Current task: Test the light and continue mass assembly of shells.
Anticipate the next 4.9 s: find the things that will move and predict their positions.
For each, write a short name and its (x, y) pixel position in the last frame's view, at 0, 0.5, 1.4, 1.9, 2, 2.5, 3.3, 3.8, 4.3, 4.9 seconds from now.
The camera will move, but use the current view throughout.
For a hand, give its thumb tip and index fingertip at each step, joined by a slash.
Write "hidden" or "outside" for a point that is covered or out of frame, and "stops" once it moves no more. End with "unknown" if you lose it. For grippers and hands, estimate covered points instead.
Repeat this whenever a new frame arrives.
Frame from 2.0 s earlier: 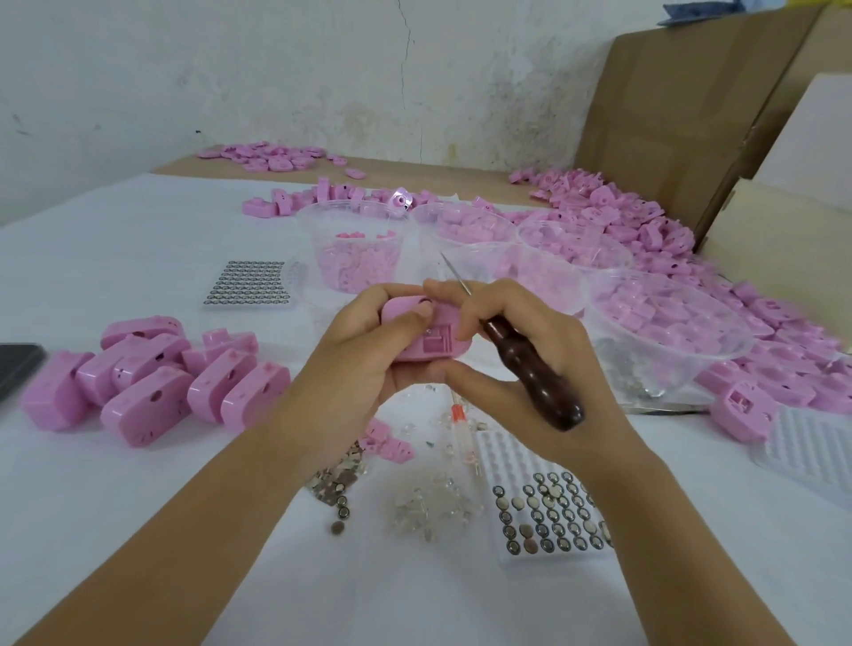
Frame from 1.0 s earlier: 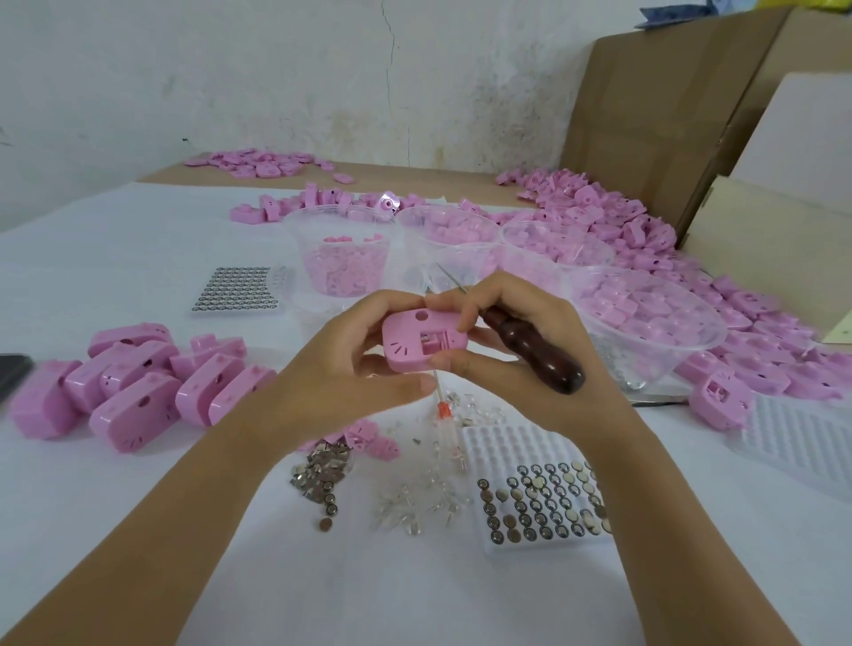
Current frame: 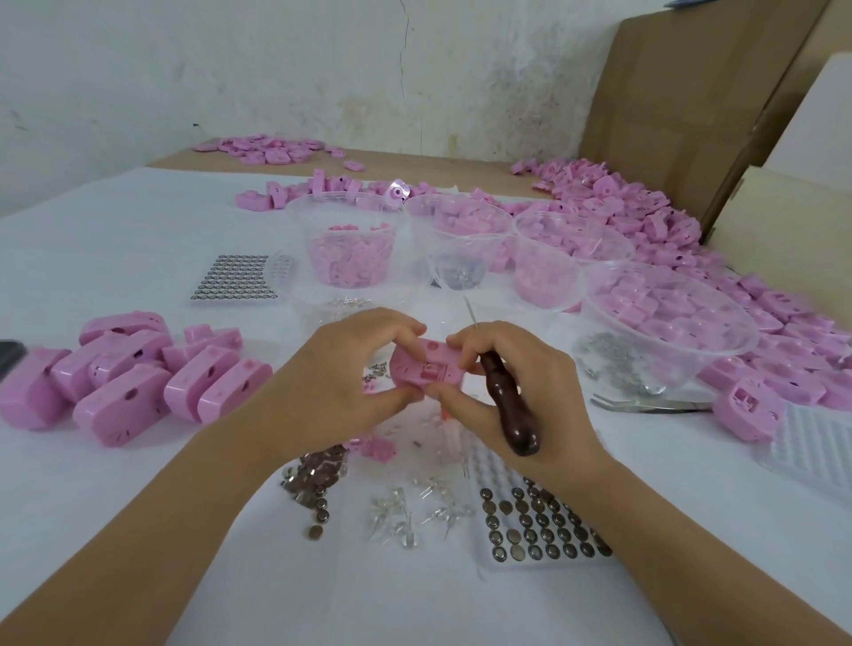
pink plastic shell: (426, 365) (447, 339) (445, 366) (445, 368) (447, 369) (451, 377) (447, 382) stops
awl with dark wooden handle: (503, 390) (520, 383) (572, 379) (582, 372) (630, 366) (634, 345) (614, 356) stops
left hand: (424, 391)/(428, 357) (427, 363)/(439, 342) (466, 410)/(453, 367) (466, 416)/(458, 367) (464, 417)/(464, 362) (473, 428)/(458, 386) (470, 425)/(460, 390) (475, 432)/(465, 396) (475, 435)/(465, 399) (473, 432)/(468, 392)
right hand: (432, 384)/(458, 361) (447, 359)/(482, 348) (459, 382)/(496, 351) (477, 362)/(487, 344) (545, 292)/(495, 321) (544, 329)/(571, 365) (514, 356)/(545, 380) (522, 354)/(555, 380) (525, 353)/(567, 382) (527, 352)/(559, 380)

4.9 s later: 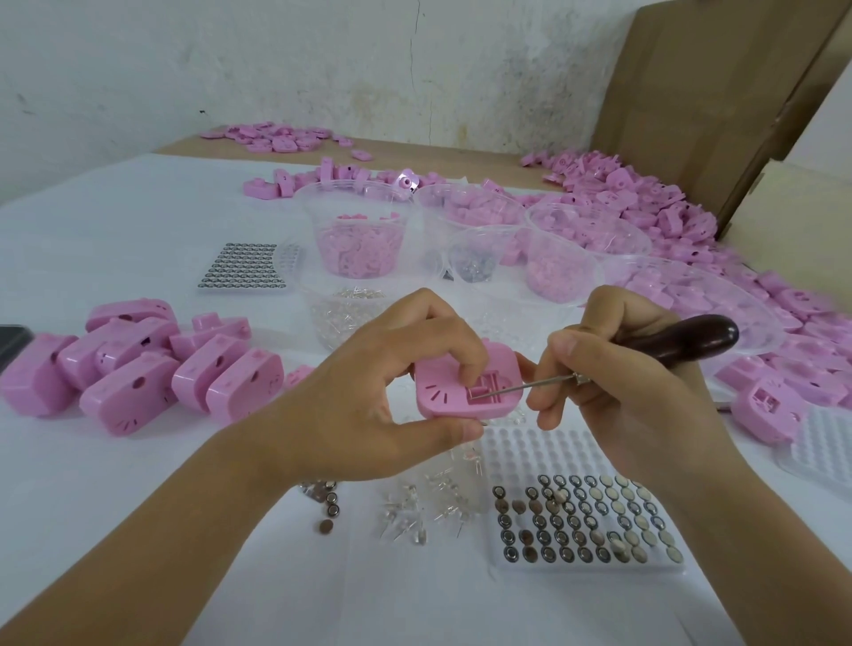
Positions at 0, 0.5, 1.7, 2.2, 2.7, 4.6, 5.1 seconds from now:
pink plastic shell: (467, 381) (467, 381) (466, 392) (454, 391) (414, 421) stops
awl with dark wooden handle: (648, 349) (647, 347) (640, 351) (651, 346) (654, 344) (538, 444) (537, 447)
left hand: (491, 429)/(487, 387) (493, 426)/(488, 387) (494, 440)/(483, 405) (482, 443)/(467, 404) (423, 460)/(424, 427) (419, 450)/(437, 416) (420, 453)/(427, 432)
right hand: (551, 347)/(585, 377) (553, 344)/(592, 375) (541, 356)/(579, 382) (536, 347)/(583, 368) (558, 330)/(549, 363) (478, 421)/(461, 447) unknown

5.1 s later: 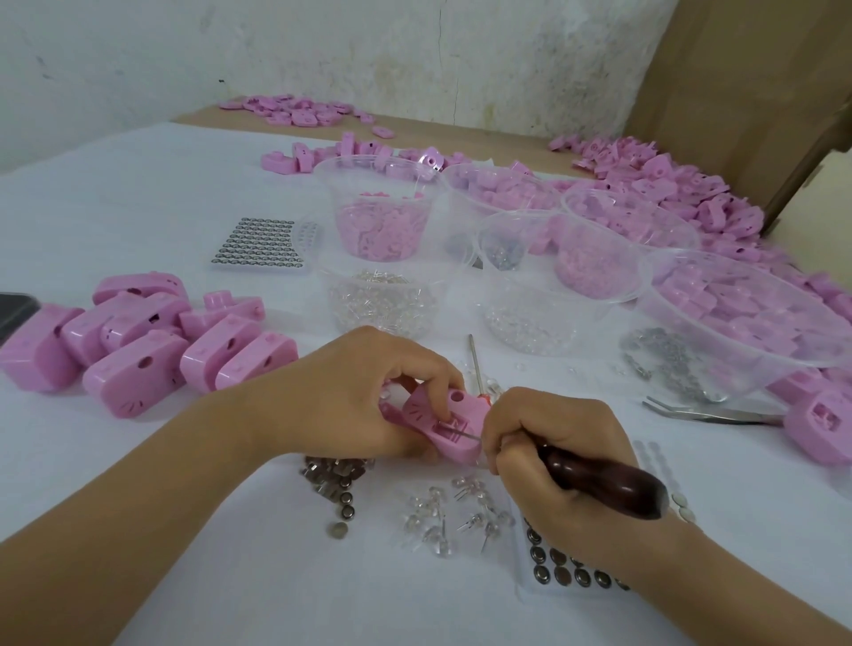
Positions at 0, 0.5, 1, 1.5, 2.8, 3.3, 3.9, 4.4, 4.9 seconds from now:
pink plastic shell: (445, 420) (444, 415) (444, 418) (444, 419) (414, 357) (375, 335) (356, 303) (395, 360) (415, 364)
awl with dark wooden handle: (579, 460) (577, 462) (577, 451) (575, 456) (582, 388) (469, 401) (441, 433) (558, 368) (565, 387)
left hand: (442, 454)/(454, 434) (451, 452)/(455, 428) (451, 457)/(458, 424) (443, 453)/(448, 427) (434, 394)/(422, 332) (397, 358)/(396, 292) (380, 319)/(377, 254) (449, 385)/(441, 340) (455, 384)/(450, 352)

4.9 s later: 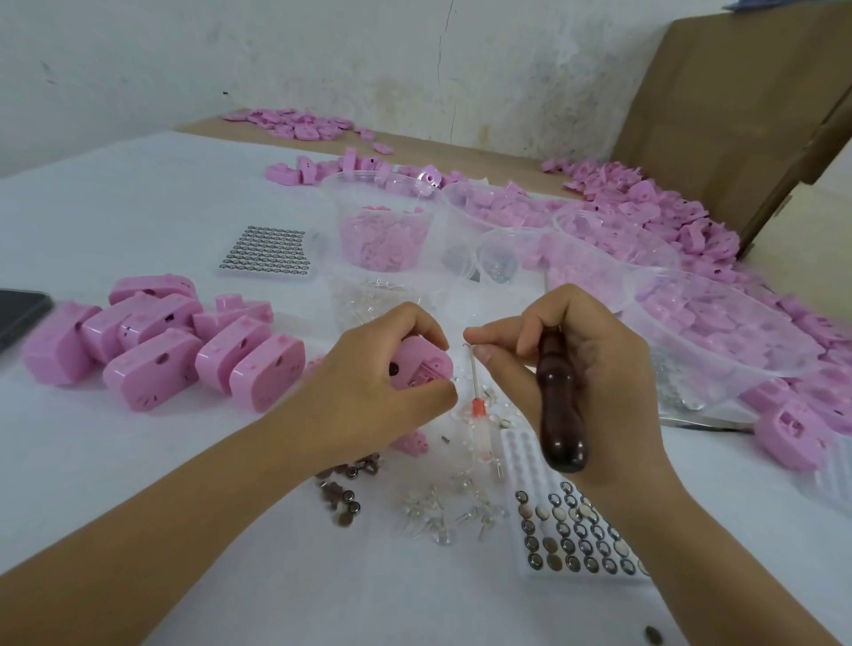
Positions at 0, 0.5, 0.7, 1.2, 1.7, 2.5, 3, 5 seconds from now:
pink plastic shell: (419, 365) (432, 357) (436, 359) (437, 362) (428, 353) (389, 325) (366, 313) (421, 353)
awl with dark wooden handle: (556, 386) (554, 389) (565, 384) (542, 401) (524, 407) (465, 448) (481, 412) (484, 379)
small metal contact plate: (471, 346) (463, 349) (459, 350) (458, 353) (449, 347) hidden hidden hidden
left hand: (456, 383)/(452, 354) (490, 390)/(468, 331) (499, 396)/(471, 332) (503, 400)/(473, 336) (464, 378)/(458, 333) (414, 301)/(415, 304) (379, 290)/(397, 286) (412, 331)/(445, 315)
right hand: (471, 353)/(517, 350) (465, 355)/(522, 350) (468, 360)/(527, 358) (471, 361)/(517, 366) (461, 358)/(458, 376) (396, 436)/(429, 426) (451, 391)/(438, 397) (466, 362)/(469, 343)

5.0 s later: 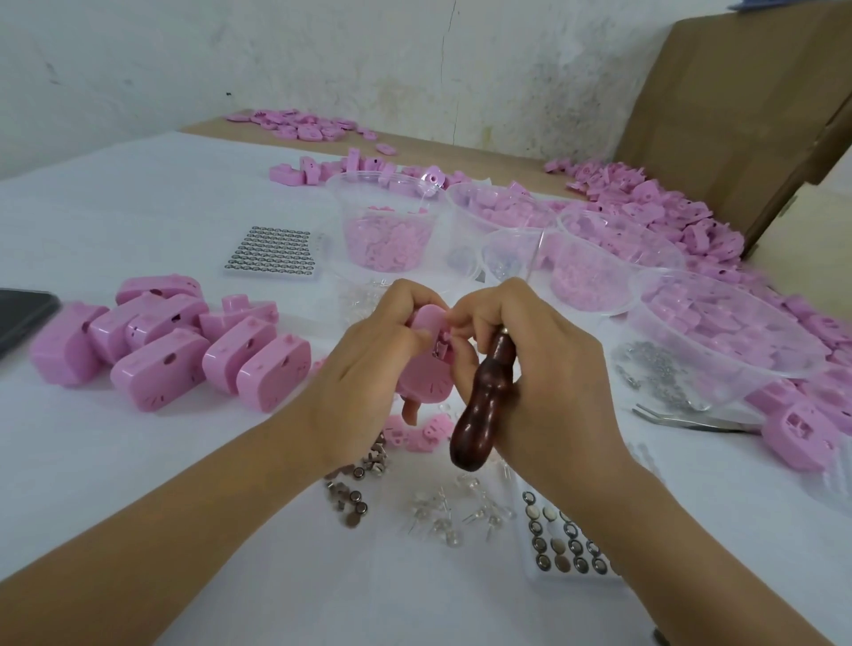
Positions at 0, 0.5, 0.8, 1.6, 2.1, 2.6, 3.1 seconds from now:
pink plastic shell: (427, 353) (412, 338) (399, 331) (356, 293) (415, 336) (420, 341) (385, 314)
awl with dark wooden handle: (493, 380) (577, 361) (528, 399) (450, 466) (528, 400) (475, 425) (511, 415)
left hand: (418, 332)/(452, 315) (425, 315)/(432, 311) (415, 304)/(420, 298) (345, 249)/(361, 251) (398, 284)/(435, 304) (408, 290)/(429, 304) (375, 265)/(391, 278)
right hand: (473, 363)/(478, 343) (504, 361)/(545, 350) (467, 410)/(500, 393) (406, 431)/(422, 433) (454, 354)/(505, 357) (478, 365)/(460, 381) (440, 374)/(474, 389)

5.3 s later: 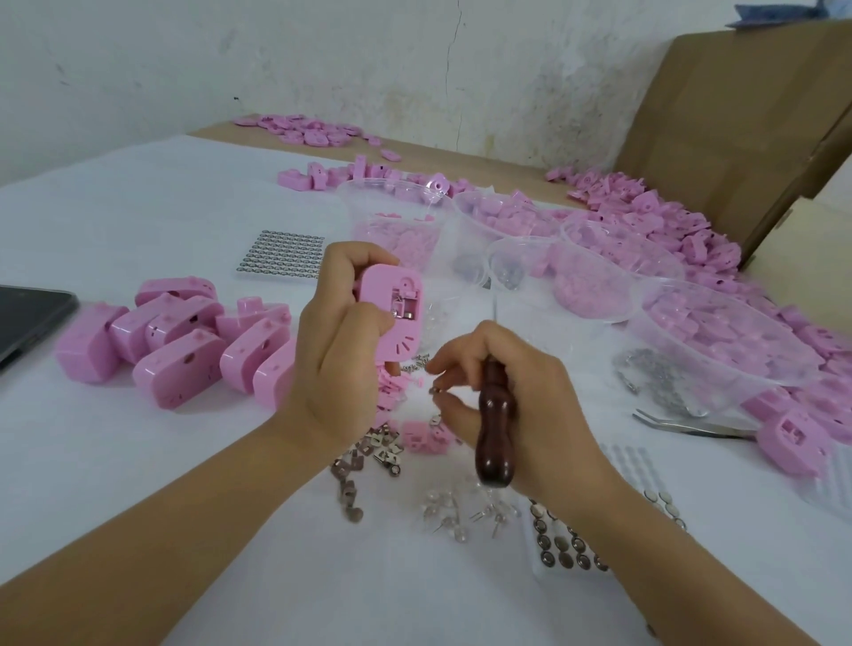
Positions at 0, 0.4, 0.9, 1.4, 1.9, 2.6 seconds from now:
pink plastic shell: (391, 313) (430, 338) (441, 348) (391, 308) (391, 307) (433, 343)
awl with dark wooden handle: (495, 406) (547, 384) (505, 403) (480, 449) (441, 479) (537, 393)
silver button battery: (434, 390) (478, 330) (457, 343) hidden hidden hidden
left hand: (377, 321)/(394, 271) (414, 331)/(438, 300) (433, 348)/(456, 316) (390, 309)/(394, 271) (391, 323)/(394, 267) (465, 369)/(451, 312)
right hand: (441, 387)/(431, 373) (483, 338)/(535, 348) (477, 364)/(480, 348) (413, 418)/(446, 413) (425, 460)/(419, 455) (469, 357)/(519, 360)

